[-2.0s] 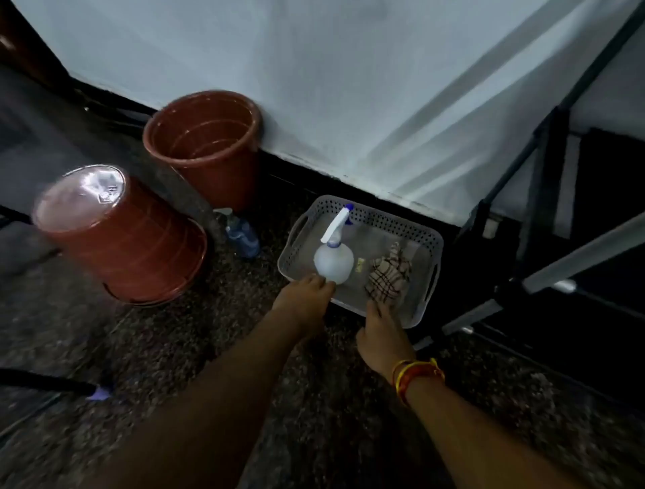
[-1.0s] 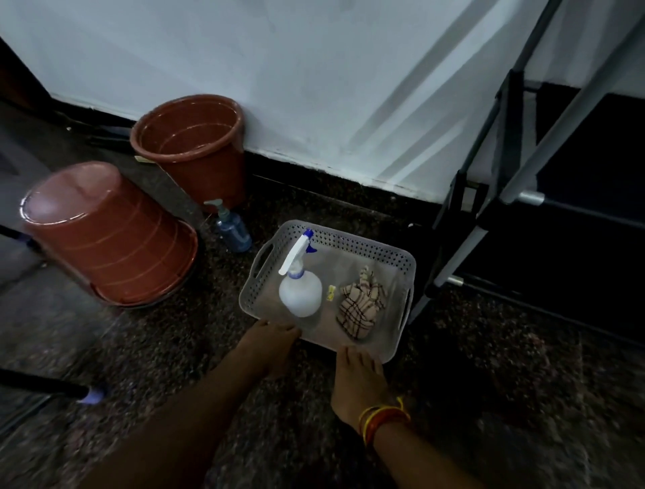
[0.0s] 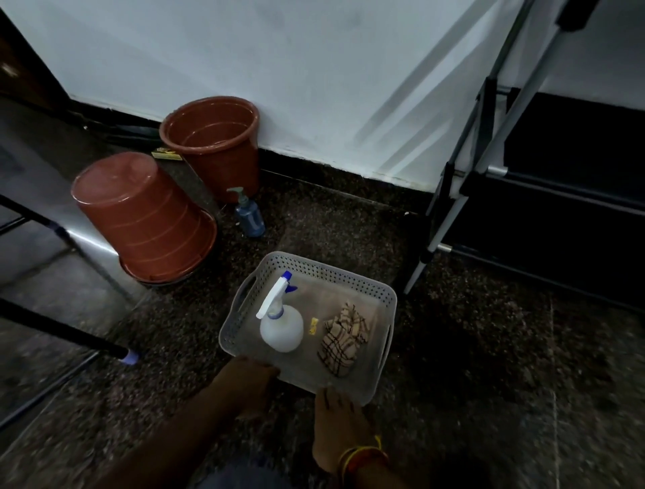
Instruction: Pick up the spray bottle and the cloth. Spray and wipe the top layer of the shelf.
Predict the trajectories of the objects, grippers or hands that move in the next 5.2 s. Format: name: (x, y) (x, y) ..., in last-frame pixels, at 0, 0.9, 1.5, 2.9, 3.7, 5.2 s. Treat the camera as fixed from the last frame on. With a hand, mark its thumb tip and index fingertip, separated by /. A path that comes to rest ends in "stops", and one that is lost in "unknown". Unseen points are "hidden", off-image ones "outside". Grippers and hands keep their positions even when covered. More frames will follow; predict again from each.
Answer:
grey plastic basket tray: (310, 325) (302, 336) (294, 326) stops
white spray bottle with blue nozzle: (280, 319) (280, 319) (271, 329) (331, 211) hidden outside
beige checkered cloth: (343, 340) (343, 340) (315, 337) (432, 122) hidden hidden
left hand: (269, 392)/(277, 368) (264, 378)/(263, 365) (283, 322)/(274, 295) (339, 165)/(352, 156) outside outside
right hand: (319, 430)/(322, 385) (312, 424)/(312, 385) (311, 356)/(321, 317) (381, 190)/(384, 170) outside outside

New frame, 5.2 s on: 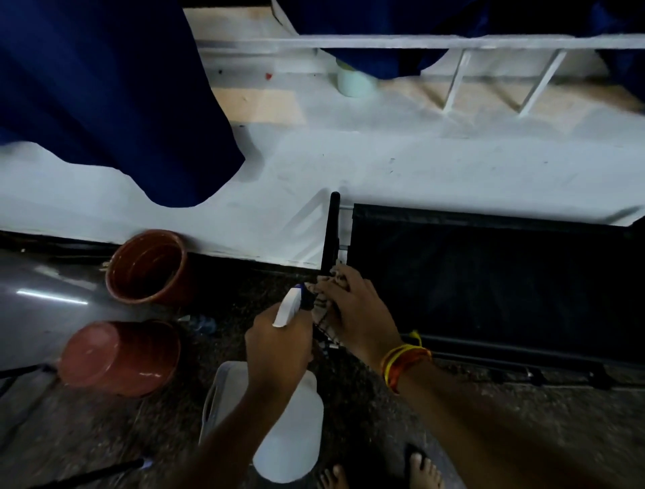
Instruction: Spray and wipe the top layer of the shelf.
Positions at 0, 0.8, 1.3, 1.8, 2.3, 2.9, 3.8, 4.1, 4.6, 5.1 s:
white spray bottle with blue nozzle: (289, 401) (294, 364) (290, 366) (294, 355) (288, 362) (313, 327) (425, 281) (490, 282) (566, 294) (544, 285)
beige checkered cloth: (324, 305) (332, 208) (317, 273) (327, 214) (313, 265) (368, 266) (503, 227) (560, 235) outside (639, 211)
left hand: (303, 313)/(308, 331) (300, 283)/(306, 295) (299, 286)/(305, 293) (303, 276)/(308, 274) (300, 282)/(316, 274) (336, 239)/(351, 216) (444, 212)/(461, 210) (523, 215)/(546, 206) (613, 228)/(618, 235) (584, 223)/(587, 222)
right hand: (323, 312)/(316, 285) (328, 214)/(334, 200) (317, 282)/(317, 268) (324, 218)/(330, 205) (318, 264)/(322, 252) (370, 250)/(367, 248) (512, 213)/(511, 204) (572, 221)/(573, 210) outside (618, 240)/(621, 225)

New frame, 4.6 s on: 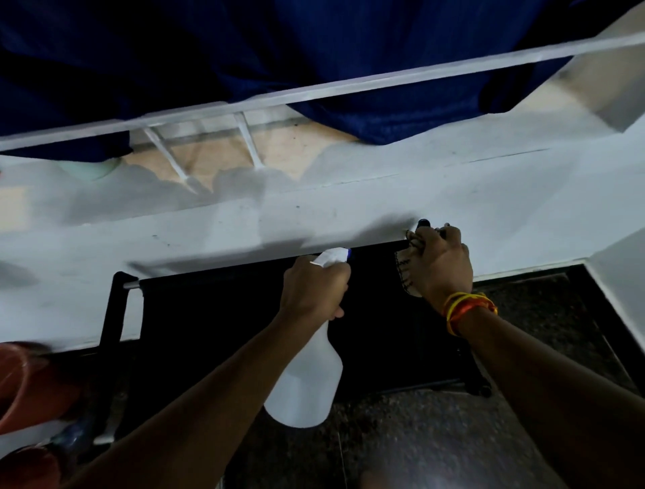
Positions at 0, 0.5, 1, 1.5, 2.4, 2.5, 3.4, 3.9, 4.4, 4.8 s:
white spray bottle with blue nozzle: (308, 355) (275, 359) (164, 387) (77, 404) (6, 431) (16, 426) (237, 374) (318, 362) (363, 425) (358, 461)
beige checkered cloth: (411, 258) (400, 227) (306, 237) (192, 258) (123, 279) (152, 272) (380, 247) (415, 255) (479, 278) (461, 321)
left hand: (341, 272)/(351, 275) (310, 276)/(315, 273) (198, 298)/(206, 289) (109, 311)/(112, 308) (39, 332)/(55, 325) (48, 330)/(63, 325) (265, 287)/(277, 265) (354, 274)/(363, 257) (419, 338)/(416, 336) (418, 363)/(416, 353)
right hand: (414, 248)/(421, 231) (391, 259)/(393, 244) (304, 257)/(306, 236) (191, 274)/(199, 249) (134, 296)/(133, 278) (161, 288)/(160, 272) (390, 254)/(384, 233) (416, 255)/(417, 236) (480, 278)/(479, 260) (463, 322)/(453, 298)

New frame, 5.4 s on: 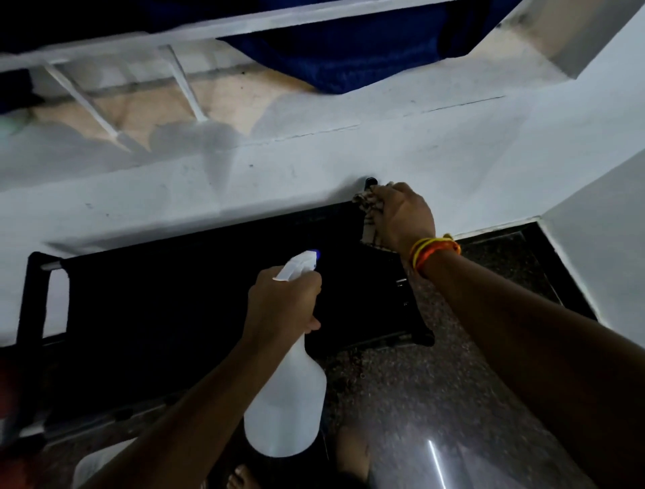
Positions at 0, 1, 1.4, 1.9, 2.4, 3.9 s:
white spray bottle with blue nozzle: (288, 371) (255, 473) (263, 471) outside outside outside
beige checkered cloth: (371, 213) (397, 293) (386, 262) (412, 313) (416, 352) (9, 439)
left hand: (315, 275)/(320, 275) (290, 363)/(286, 345) (281, 363)/(283, 346) (321, 395)/(334, 402) (344, 437)/(349, 462) outside
right hand: (376, 208)/(374, 186) (405, 297)/(401, 268) (396, 264)/(390, 237) (419, 311)/(413, 279) (421, 370)/(426, 328) (16, 478)/(9, 456)

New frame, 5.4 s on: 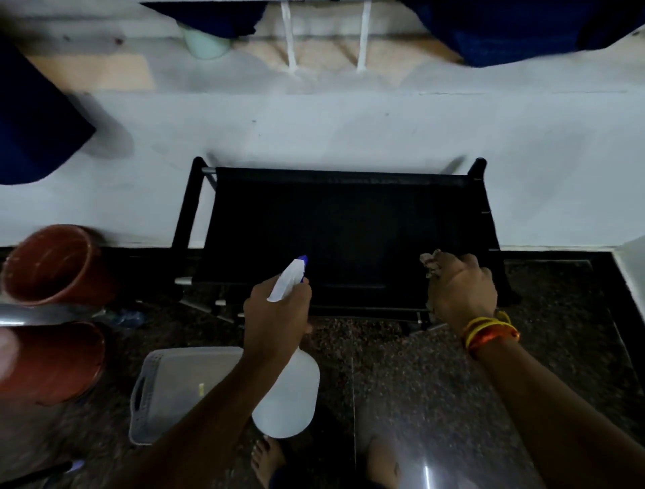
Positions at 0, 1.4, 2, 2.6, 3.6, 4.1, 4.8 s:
white spray bottle with blue nozzle: (287, 365) (145, 308) (137, 303) (175, 300) (230, 294) (230, 292) (338, 305)
beige checkered cloth: (433, 265) (214, 215) (208, 206) (323, 209) (332, 198) (307, 193) (447, 196)
left hand: (303, 286)/(309, 288) (161, 235)/(168, 242) (157, 231)/(163, 239) (204, 232)/(195, 235) (250, 228)/(252, 227) (255, 229)/(256, 229) (353, 237)/(363, 239)
right hand: (438, 276)/(443, 254) (226, 230)/(220, 202) (214, 230)/(215, 210) (331, 231)/(328, 198) (334, 220)/(338, 186) (318, 211)/(312, 184) (459, 214)/(456, 186)

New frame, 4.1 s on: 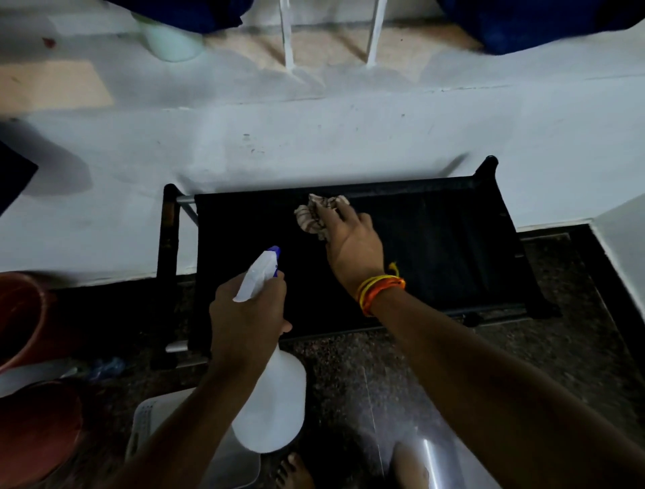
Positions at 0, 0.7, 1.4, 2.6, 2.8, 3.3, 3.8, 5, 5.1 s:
white spray bottle with blue nozzle: (269, 371) (400, 361) (380, 386) (143, 444) (135, 437) (130, 411) (185, 414) (451, 377) (455, 388)
beige checkered cloth: (317, 215) (468, 200) (473, 256) (203, 296) (201, 270) (193, 228) (280, 212) (469, 223) (469, 232)
left hand: (278, 278)/(292, 287) (396, 271)/(415, 276) (384, 294)/(393, 301) (149, 343)/(163, 347) (149, 337)/(158, 343) (141, 310)/(155, 319) (203, 308)/(203, 315) (435, 284)/(466, 282) (442, 294)/(471, 298)
right hand: (333, 234)/(321, 203) (484, 219)/(477, 188) (481, 282)/(479, 242) (221, 334)/(206, 293) (224, 297)/(205, 261) (208, 235)/(195, 206) (299, 225)/(283, 195) (486, 239)/(475, 210) (486, 251)/(477, 221)

